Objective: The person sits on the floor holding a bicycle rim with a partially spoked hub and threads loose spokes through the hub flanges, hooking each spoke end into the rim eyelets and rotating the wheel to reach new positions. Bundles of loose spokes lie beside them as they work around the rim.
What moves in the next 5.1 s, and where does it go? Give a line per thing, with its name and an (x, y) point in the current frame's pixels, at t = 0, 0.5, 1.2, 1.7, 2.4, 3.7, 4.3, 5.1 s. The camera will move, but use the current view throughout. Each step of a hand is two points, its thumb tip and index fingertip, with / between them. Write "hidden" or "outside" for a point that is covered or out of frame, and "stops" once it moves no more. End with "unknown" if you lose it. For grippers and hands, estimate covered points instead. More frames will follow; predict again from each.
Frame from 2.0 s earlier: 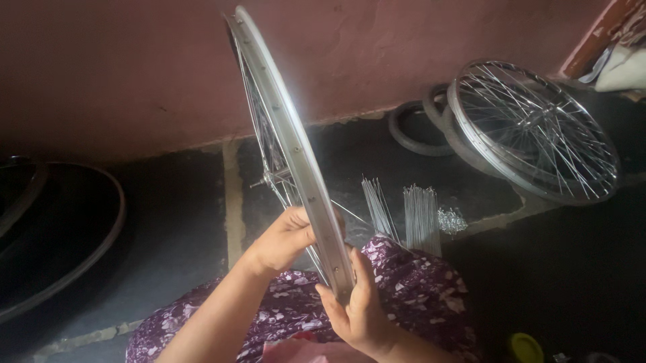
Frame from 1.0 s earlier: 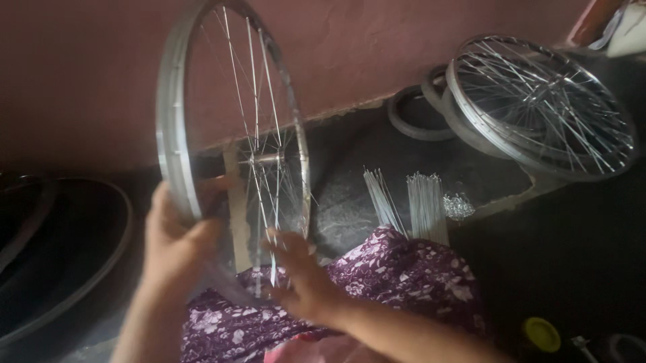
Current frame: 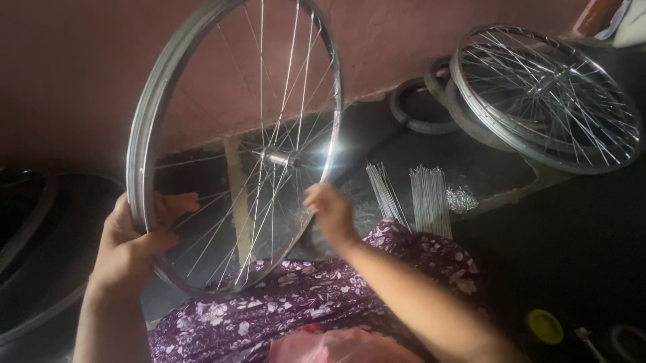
partially spoked silver bicycle wheel: (245, 149) (247, 149) (249, 148) (249, 149) (261, 147) (263, 145) (256, 148) (252, 148)
left hand: (169, 241)/(161, 211) (175, 241)/(167, 208) (185, 240)/(178, 202) (183, 238)/(177, 201) (246, 64)/(242, 43) (245, 63)/(242, 33) (213, 71)/(226, 43) (206, 77)/(215, 50)
right hand: (314, 197)/(308, 195) (276, 200)/(283, 198) (318, 128)/(313, 124) (296, 198)/(280, 190) (307, 131)/(306, 129) (273, 121)/(274, 113) (320, 188)/(311, 183) (296, 219)/(287, 210)

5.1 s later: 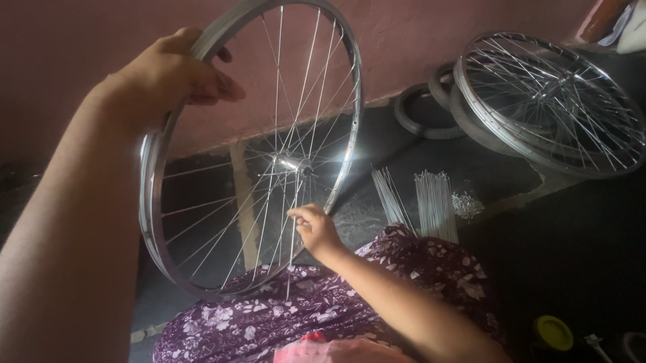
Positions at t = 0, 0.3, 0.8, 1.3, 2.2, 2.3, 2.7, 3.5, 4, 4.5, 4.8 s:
partially spoked silver bicycle wheel: (259, 153) (258, 154) (258, 157) (259, 163) (281, 154) (281, 157) (256, 159) (223, 163) (216, 163) (211, 168) (233, 162)
left hand: (216, 84)/(224, 57) (209, 86)/(222, 59) (202, 109)/(218, 81) (198, 129)/(214, 98) (251, 240)/(222, 203) (251, 217)/(220, 166) (214, 234)/(216, 185) (176, 274)/(174, 220) (160, 284)/(161, 230) (148, 295)/(150, 243) (215, 263)/(212, 218)
right hand: (300, 224)/(292, 214) (304, 172)/(301, 177) (287, 124)/(278, 111) (294, 123)/(301, 127) (281, 152)/(275, 152) (281, 158)/(275, 158) (304, 185)/(301, 173) (460, 219)/(467, 219) (463, 223)/(469, 225) (465, 215)/(469, 218) (418, 205)/(415, 208)

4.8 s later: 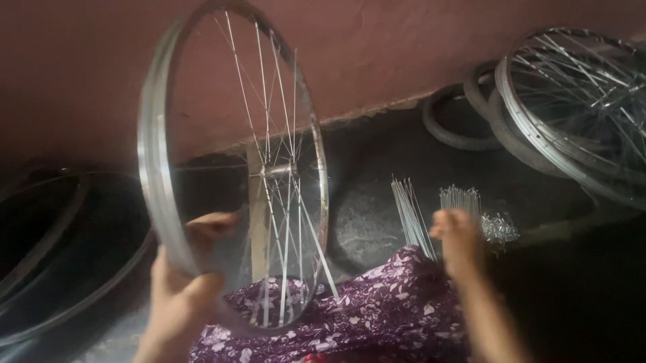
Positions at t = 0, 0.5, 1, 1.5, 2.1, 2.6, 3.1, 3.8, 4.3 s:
partially spoked silver bicycle wheel: (242, 169) (300, 166) (308, 166) (326, 167) (324, 170) (317, 172) (314, 175) (307, 176) (305, 176)
left hand: (218, 275)/(218, 227) (336, 273)/(342, 232) (348, 234)/(358, 232) (348, 259)/(356, 254) (346, 237)/(354, 235) (344, 230)/(355, 226) (344, 229)/(355, 225) (339, 233)/(356, 229) (335, 235)/(350, 237)
right hand: (442, 218)/(439, 220) (326, 343)/(327, 335) (343, 348)/(342, 341) outside/(356, 359) (412, 263)/(408, 248) (358, 251)/(350, 237) (352, 252)/(349, 242) (355, 264)/(343, 247) (336, 311)/(365, 275)

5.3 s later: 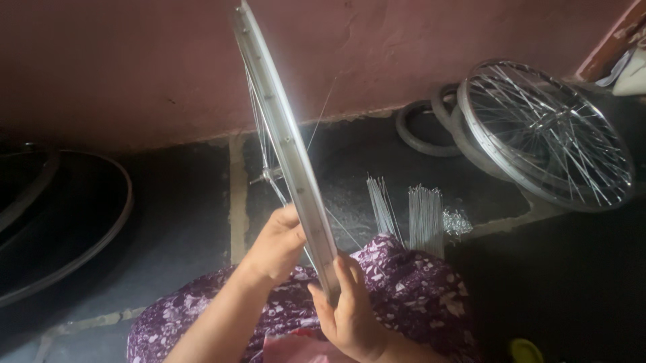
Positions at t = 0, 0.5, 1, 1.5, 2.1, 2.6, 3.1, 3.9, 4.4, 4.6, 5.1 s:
partially spoked silver bicycle wheel: (289, 161) (290, 160) (286, 159) (235, 154) (240, 156) (254, 158) (261, 159) (266, 156) (271, 151) (268, 154) (273, 157)
left hand: (312, 229)/(322, 227) (312, 229)/(323, 228) (308, 226)/(322, 226) (216, 232)/(189, 190) (182, 241)/(172, 186) (216, 232)/(191, 182) (220, 233)/(198, 193) (235, 270)/(214, 230) (237, 276)/(219, 240) (239, 277)/(221, 250) (241, 217)/(214, 171)
right hand: (315, 291)/(339, 260) (314, 292)/(334, 260) (309, 291)/(327, 259) (240, 324)/(223, 282) (310, 131)/(331, 121) (273, 172)/(250, 152) (263, 167)/(250, 155) (238, 172)/(238, 170) (221, 178)/(228, 169) (249, 141)/(250, 147) (249, 180)/(248, 181)

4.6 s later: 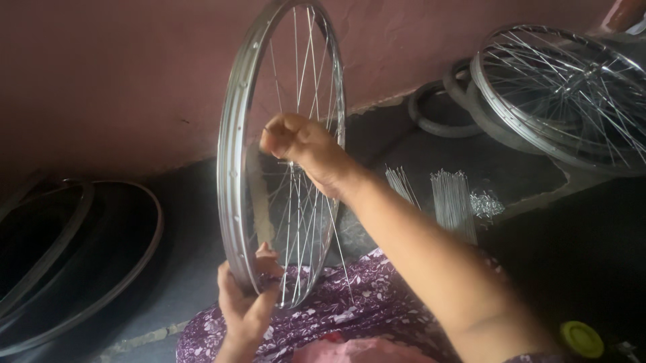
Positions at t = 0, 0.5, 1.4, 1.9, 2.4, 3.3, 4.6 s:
partially spoked silver bicycle wheel: (284, 159) (289, 162) (237, 166) (235, 157) (241, 159) (312, 153) (327, 159)
left hand: (272, 283)/(251, 259) (265, 225)/(234, 184) (202, 282)/(170, 233) (191, 255)/(164, 203) (204, 264)/(180, 219) (365, 235)/(362, 223) (363, 244)/(370, 244)
right hand: (263, 149)/(265, 155) (269, 188)/(268, 188) (434, 208)/(438, 201) (482, 223)/(484, 224) (490, 222)/(491, 227) (359, 307)/(354, 304) (376, 320)/(377, 322)

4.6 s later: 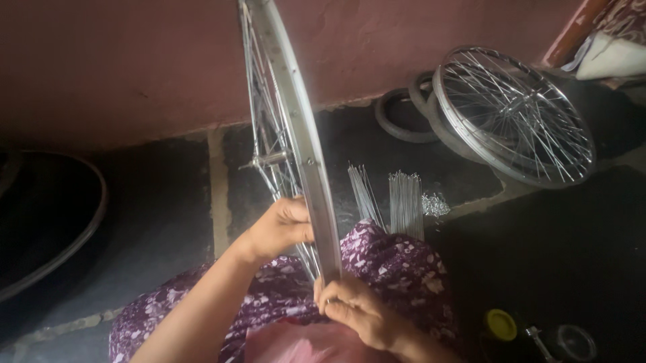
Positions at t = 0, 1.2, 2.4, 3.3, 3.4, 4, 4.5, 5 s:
partially spoked silver bicycle wheel: (292, 149) (282, 153) (276, 151) (269, 150) (268, 149) (271, 150) (275, 147) (260, 149)
left hand: (320, 236)/(326, 236) (318, 225)/(324, 229) (317, 230)/(326, 229) (317, 237)/(325, 240) (316, 235)/(325, 239) (316, 233)/(327, 235) (320, 234)/(328, 230) (305, 236)/(316, 234)
right hand: (326, 309)/(327, 311) (342, 240)/(339, 227) (328, 250)/(325, 238) (320, 279)/(325, 244) (314, 282)/(325, 242) (310, 282)/(325, 241) (319, 280)/(328, 242) (312, 285)/(331, 245)

